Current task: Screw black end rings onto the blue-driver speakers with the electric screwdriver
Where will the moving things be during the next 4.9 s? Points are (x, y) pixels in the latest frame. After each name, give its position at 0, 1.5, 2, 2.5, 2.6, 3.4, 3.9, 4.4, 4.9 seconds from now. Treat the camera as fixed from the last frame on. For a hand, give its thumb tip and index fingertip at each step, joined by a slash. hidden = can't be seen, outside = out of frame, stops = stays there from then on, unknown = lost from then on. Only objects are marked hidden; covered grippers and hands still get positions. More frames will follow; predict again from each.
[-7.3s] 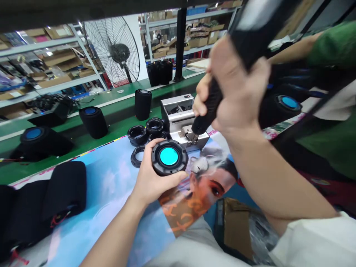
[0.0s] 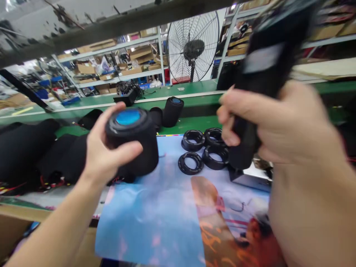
black electric screwdriver: hidden (210, 176) (201, 179) (202, 227) (198, 229) (249, 203) (205, 203) (204, 195) (204, 180)
black speaker with blue driver: (133, 139) (158, 186) (159, 184) (149, 178) (145, 175) (152, 176) (152, 178) (163, 184) (171, 185)
black end ring: hidden (172, 191) (181, 208) (192, 198) (194, 208) (204, 198) (204, 193) (191, 190) (170, 185)
left hand: (145, 142)/(125, 105) (170, 202)/(143, 163) (176, 197)/(143, 159) (159, 186)/(127, 152) (156, 184)/(128, 151) (166, 183)/(135, 154) (169, 190)/(146, 159) (179, 210)/(162, 163) (188, 221)/(169, 163)

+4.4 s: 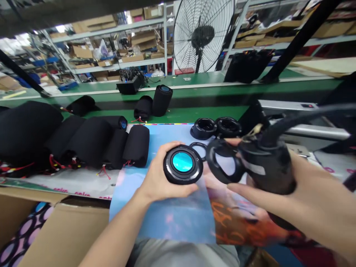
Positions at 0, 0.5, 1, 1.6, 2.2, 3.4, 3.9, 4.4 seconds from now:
black electric screwdriver: (219, 177) (230, 158) (222, 155) (221, 152) (223, 151) hidden (210, 147) hidden
black speaker with blue driver: (182, 165) (191, 165) (190, 166) (191, 165) (192, 164) (188, 163) (190, 162) (219, 165)
black end ring: (205, 173) (191, 165) (190, 165) (190, 164) (191, 163) (187, 162) (190, 161) (221, 164)
left hand: (199, 188)/(180, 145) (210, 197)/(187, 145) (209, 200)/(187, 146) (211, 198)/(187, 144) (211, 198)/(186, 145) (212, 194)/(184, 145) (220, 198)/(181, 139) (240, 181)/(215, 145)

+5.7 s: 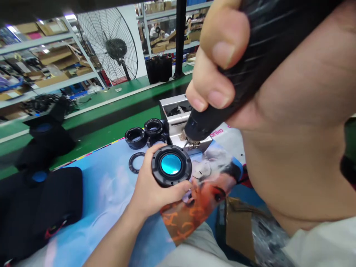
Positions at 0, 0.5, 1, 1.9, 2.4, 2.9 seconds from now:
black end ring: (171, 165) (171, 165) (171, 164) (170, 162) (170, 172) (170, 162)
left hand: (190, 181)/(166, 147) (189, 181)/(166, 147) (192, 182)/(164, 143) (193, 180)/(167, 146) (191, 180)/(173, 158) (190, 180)/(167, 147)

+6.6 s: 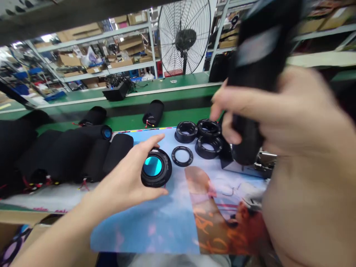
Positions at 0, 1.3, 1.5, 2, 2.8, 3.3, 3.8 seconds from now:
black electric screwdriver: (259, 78) (195, 155) (199, 156) (189, 166) (190, 160) (187, 153) outside
black speaker with blue driver: (155, 168) (164, 171) (165, 171) (164, 174) (164, 172) (162, 173) (181, 171)
black end ring: (182, 156) (172, 167) (173, 166) (172, 169) (174, 166) (172, 167) (176, 168)
left hand: (170, 191)/(162, 136) (181, 206)/(167, 149) (183, 209)/(168, 151) (182, 207)/(168, 151) (182, 205)/(167, 150) (188, 215)/(162, 143) (194, 183)/(176, 147)
right hand: (208, 93)/(223, 101) (171, 187)/(166, 149) (178, 183)/(177, 142) (170, 186)/(174, 156) (169, 185)/(182, 160) (169, 188)/(173, 149) unknown

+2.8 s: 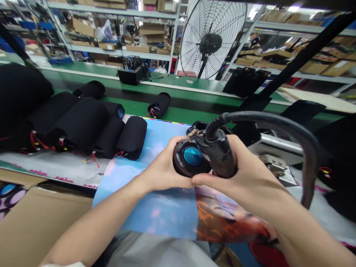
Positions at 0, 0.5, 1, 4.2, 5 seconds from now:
black electric screwdriver: (219, 152) (217, 145) outside hidden hidden
black speaker with blue driver: (192, 158) (191, 158) (200, 160) (261, 174) (262, 174)
black end ring: (192, 156) (191, 156) (204, 158) (272, 173) (272, 174)
left hand: (206, 190)/(193, 139) (214, 200)/(191, 131) (214, 175)/(201, 138) (281, 203)/(263, 154) (286, 205)/(264, 155)
right hand: (194, 170)/(206, 151) (194, 173)/(198, 140) unknown

